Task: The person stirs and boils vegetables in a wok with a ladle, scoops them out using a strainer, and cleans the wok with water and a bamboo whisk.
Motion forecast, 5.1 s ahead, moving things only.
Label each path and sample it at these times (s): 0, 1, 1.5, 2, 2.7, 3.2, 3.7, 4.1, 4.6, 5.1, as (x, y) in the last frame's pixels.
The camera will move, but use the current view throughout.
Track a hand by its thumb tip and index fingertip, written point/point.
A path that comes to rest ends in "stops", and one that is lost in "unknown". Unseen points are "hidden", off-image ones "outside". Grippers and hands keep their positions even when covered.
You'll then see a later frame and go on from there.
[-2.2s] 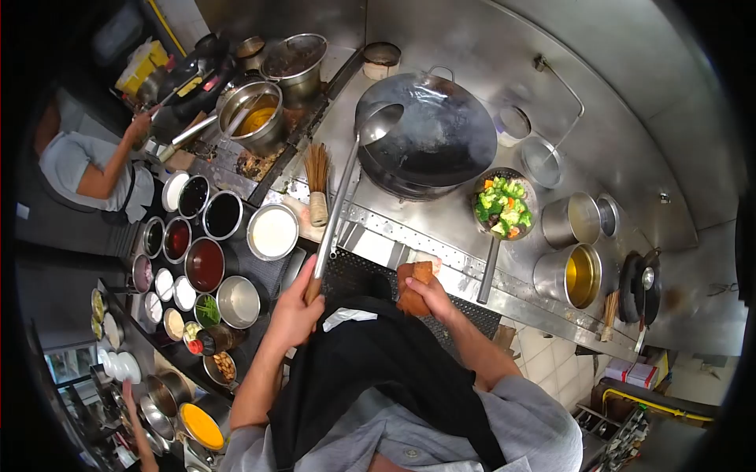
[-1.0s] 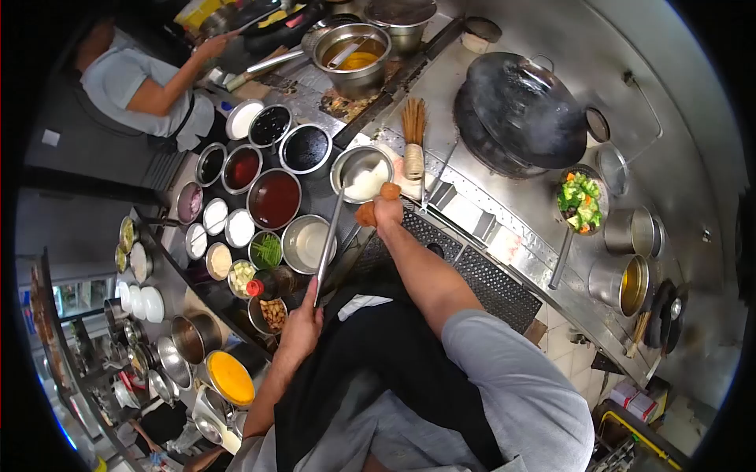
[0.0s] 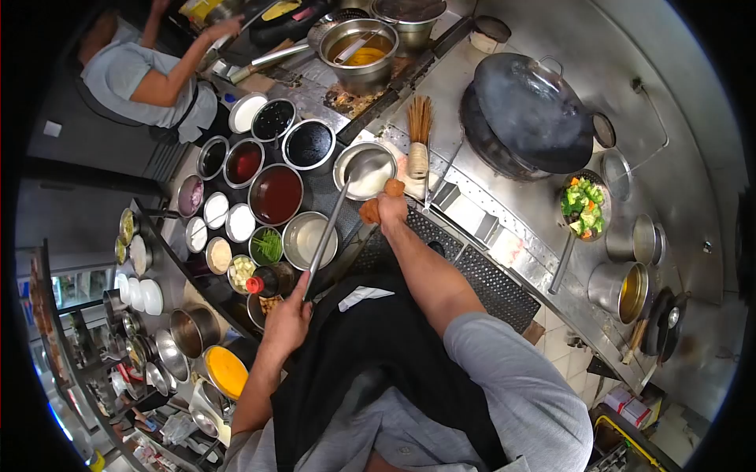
long metal ladle with wooden handle: (338, 209) (333, 204) (342, 206) (341, 201) (327, 208) (329, 213) (408, 149) (517, 124) (543, 130) (527, 132)
orange cloth: (379, 203) (376, 204) (377, 201) (378, 202) (379, 203) (380, 204) (496, 248) (509, 240) stops
perforated metal strainer: (582, 209) (582, 209) (582, 209) (582, 209) (582, 209) (582, 209) (582, 209) (582, 209) (589, 208) (619, 200)
steel bowl of white starch slurry: (365, 171) (365, 172) (367, 170) (368, 170) (368, 169) (367, 170) (383, 165) stops
broccoli and mixed vegetables: (582, 206) (582, 206) (582, 206) (582, 206) (582, 206) (582, 206) (582, 206) (582, 206) (586, 207) (615, 200)
left hand: (308, 308)/(303, 271) (308, 292)/(305, 256) (314, 306)/(312, 267) (302, 299)/(302, 259) (294, 278)/(293, 245) (290, 278)/(294, 251) (335, 226)/(345, 192) (480, 160)/(486, 135) (506, 165)/(502, 144) (497, 169)/(493, 146)
right hand: (381, 196)/(389, 194) (378, 196)/(386, 194) (380, 192)/(391, 192) (381, 193)/(391, 193) (381, 194)/(391, 192) (380, 193)/(391, 192) (498, 239)/(504, 236) (508, 245)/(521, 239) (561, 267)/(558, 265) (570, 264)/(573, 265)

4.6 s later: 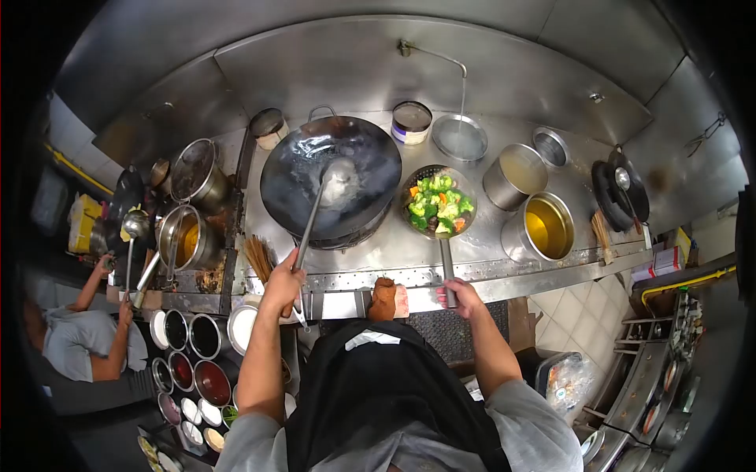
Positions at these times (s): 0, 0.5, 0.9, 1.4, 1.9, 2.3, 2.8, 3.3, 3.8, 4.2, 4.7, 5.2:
long metal ladle with wooden handle: (315, 210) (304, 227) (289, 228) (298, 208) (274, 217) (263, 221) (281, 251) (283, 252) (294, 254) (275, 277) (288, 255) (276, 265)
orange cloth: (382, 300) (382, 300) (382, 300) (382, 300) (380, 300) (381, 281) (336, 249) (356, 312) (355, 309) (344, 276) (354, 295) (352, 278)
large black wok: (331, 177) (331, 177) (331, 177) (331, 177) (331, 177) (331, 177) (329, 184) (336, 223) (335, 219) (331, 202) (333, 211) (334, 204)
perforated metal strainer: (438, 204) (442, 187) (378, 155) (445, 197) stops
broccoli and mixed vegetables: (438, 203) (442, 186) (361, 177) (323, 191) (323, 191) (323, 191) (320, 190) (314, 159) (316, 164) (326, 199) (321, 169) (327, 185)
left hand: (303, 274)/(296, 253) (299, 283)/(291, 261) (279, 285)/(272, 264) (266, 258)/(272, 232) (267, 291)/(258, 266) (266, 310)/(254, 283) (254, 330)/(250, 299) (263, 327)/(259, 299) (277, 327)/(273, 298) (237, 353)/(237, 318) (266, 331)/(262, 299) (237, 345)/(237, 312)
right hand: (444, 284)/(444, 281) (428, 294)/(435, 289) (392, 261)/(407, 241) (430, 279)/(435, 275) (372, 306)/(380, 291) (387, 269)/(367, 270) (333, 239)/(330, 240) (352, 307)/(345, 304) (351, 304)/(344, 300) (342, 266)/(339, 264) (351, 287)/(343, 286) (348, 267)/(343, 264)

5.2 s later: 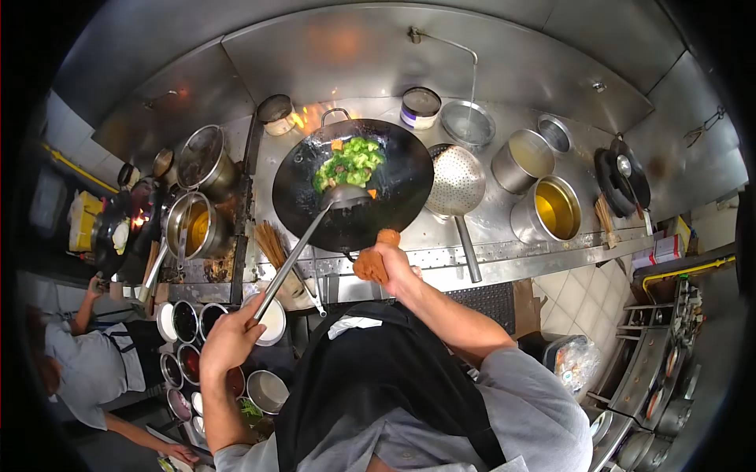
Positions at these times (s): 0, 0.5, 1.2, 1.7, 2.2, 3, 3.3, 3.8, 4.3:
long metal ladle with wooden handle: (302, 243) (302, 244) (278, 243) (329, 273) (363, 280) outside outside outside outside
orange cloth: (374, 257) (379, 276) (382, 262) (401, 271) (431, 285) (428, 434) outside outside outside
large black wok: (352, 185) (352, 194) (353, 188) (361, 195) (371, 198) (311, 460) outside outside outside
broccoli and mixed vegetables: (350, 164) (342, 156) (359, 186) (375, 199) (381, 207) (294, 439) outside outside outside
left hand: (262, 329)/(261, 294) (272, 330)/(270, 295) (247, 332)/(240, 299) (312, 312)/(319, 290) (358, 327)/(359, 305) outside outside outside outside
right hand: (371, 245)/(365, 244) (375, 266)/(365, 267) (381, 250)/(374, 250) (395, 263)/(392, 259) (427, 275)/(420, 276) (410, 429)/(392, 426) outside outside outside

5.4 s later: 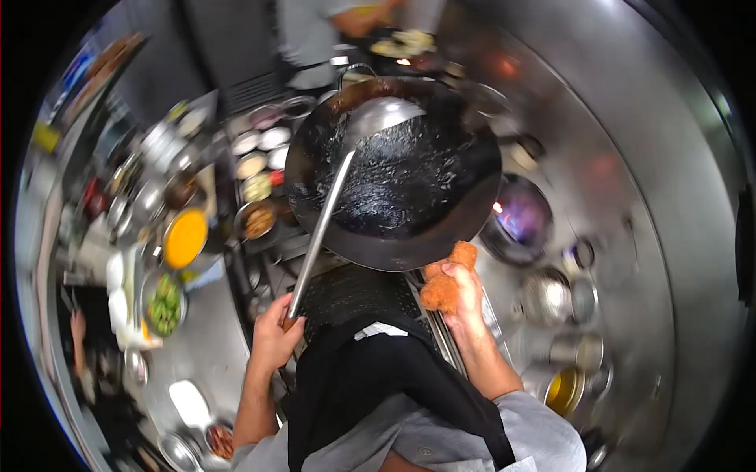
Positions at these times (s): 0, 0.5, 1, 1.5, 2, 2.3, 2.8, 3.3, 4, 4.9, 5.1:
long metal ladle with wooden handle: (334, 198) (499, 192) (563, 218) (584, 302) (597, 292) (578, 259) (563, 254) (589, 318) (574, 240) (560, 242) (579, 295)
orange cloth: (446, 281) (519, 276) (511, 241) (495, 406) (462, 420) (467, 415) (435, 436) (397, 451) (505, 285) (495, 361) (467, 423)
large black wok: (393, 172) (520, 229) (525, 213) stops
left hand: (300, 321)/(292, 297) (439, 252)/(443, 234) (517, 232)/(522, 231) (567, 316)/(567, 315) (578, 286)/(581, 292) (550, 254)/(554, 258) (519, 287)/(530, 265) (582, 328)/(581, 328) (550, 237)/(552, 239) (516, 264)/(526, 247) (551, 308)/(558, 297)
right hand: (447, 266)/(445, 257) (526, 269)/(520, 267) (517, 234)/(511, 235) (503, 407)/(502, 409) (471, 416)/(472, 422) (476, 410)/(477, 415) (443, 430)/(440, 439) (408, 449)/(403, 460) (516, 281)/(510, 280) (506, 358)/(500, 357) (477, 422)/(473, 422)

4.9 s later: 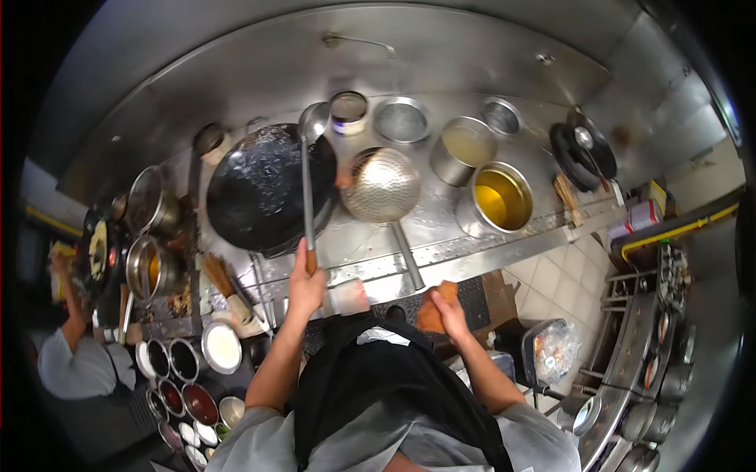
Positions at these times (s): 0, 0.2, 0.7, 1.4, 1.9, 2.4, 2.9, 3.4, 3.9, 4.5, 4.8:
long metal ladle with wooden handle: (307, 186) (393, 153) (418, 136) (197, 239) (170, 230) (215, 253) (217, 248) (224, 253) (213, 256) (206, 251) (218, 251)
orange cloth: (435, 308) (492, 337) (474, 312) (346, 290) stops
bamboo whisk: (227, 289) (227, 289) (227, 289) (227, 289) (233, 287) (285, 200) (286, 184) (276, 193) (272, 175) (268, 179) (288, 187)
left hand: (321, 271)/(303, 241) (395, 204)/(384, 183) (411, 153)/(410, 155) (202, 284)/(208, 268) (178, 294)/(175, 264) (222, 292)/(223, 287) (228, 288)/(232, 279) (223, 295)/(238, 286) (211, 301)/(227, 292) (182, 297)/(178, 298) (186, 298)/(184, 300)
right hand: (435, 293)/(432, 291) (498, 323)/(496, 322) (469, 315)/(482, 297) (285, 296)/(291, 277) (245, 297)/(249, 297) (295, 207)/(294, 188) (282, 192)/(295, 178) (283, 193)/(286, 182) (274, 184)/(277, 164) (278, 189)/(283, 170) (289, 198)/(297, 181)

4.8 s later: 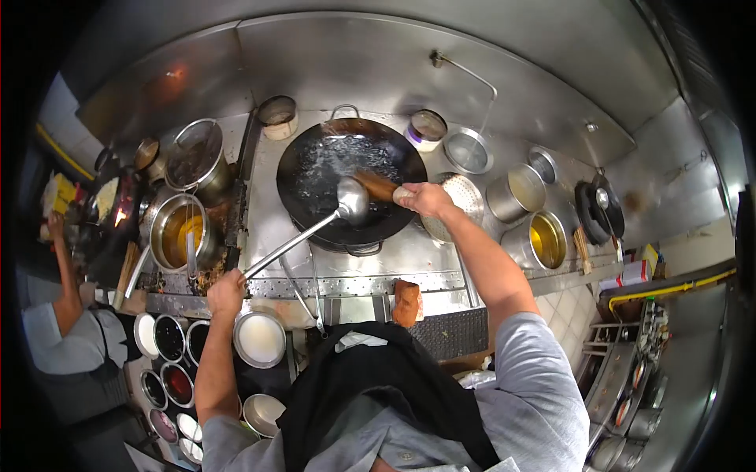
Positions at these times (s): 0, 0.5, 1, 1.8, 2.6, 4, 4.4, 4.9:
long metal ladle with wooden handle: (302, 236) (341, 193) (549, 250) stops
bamboo whisk: (385, 189) (507, 211) (607, 320) (432, 207) (416, 189) (394, 174) (371, 162) (335, 183)
left hand: (241, 279)/(237, 281) (303, 287)/(301, 285) (528, 281)/(531, 262) (370, 231)/(363, 203) (365, 214)/(369, 195) (358, 191)/(356, 180) (342, 180)/(337, 173) (306, 195)/(305, 185)
right hand: (401, 202)/(405, 187) (479, 233)/(485, 221) (559, 342)/(567, 337) (384, 271)/(382, 243) (358, 256)/(359, 254) (363, 257)/(362, 257) stops

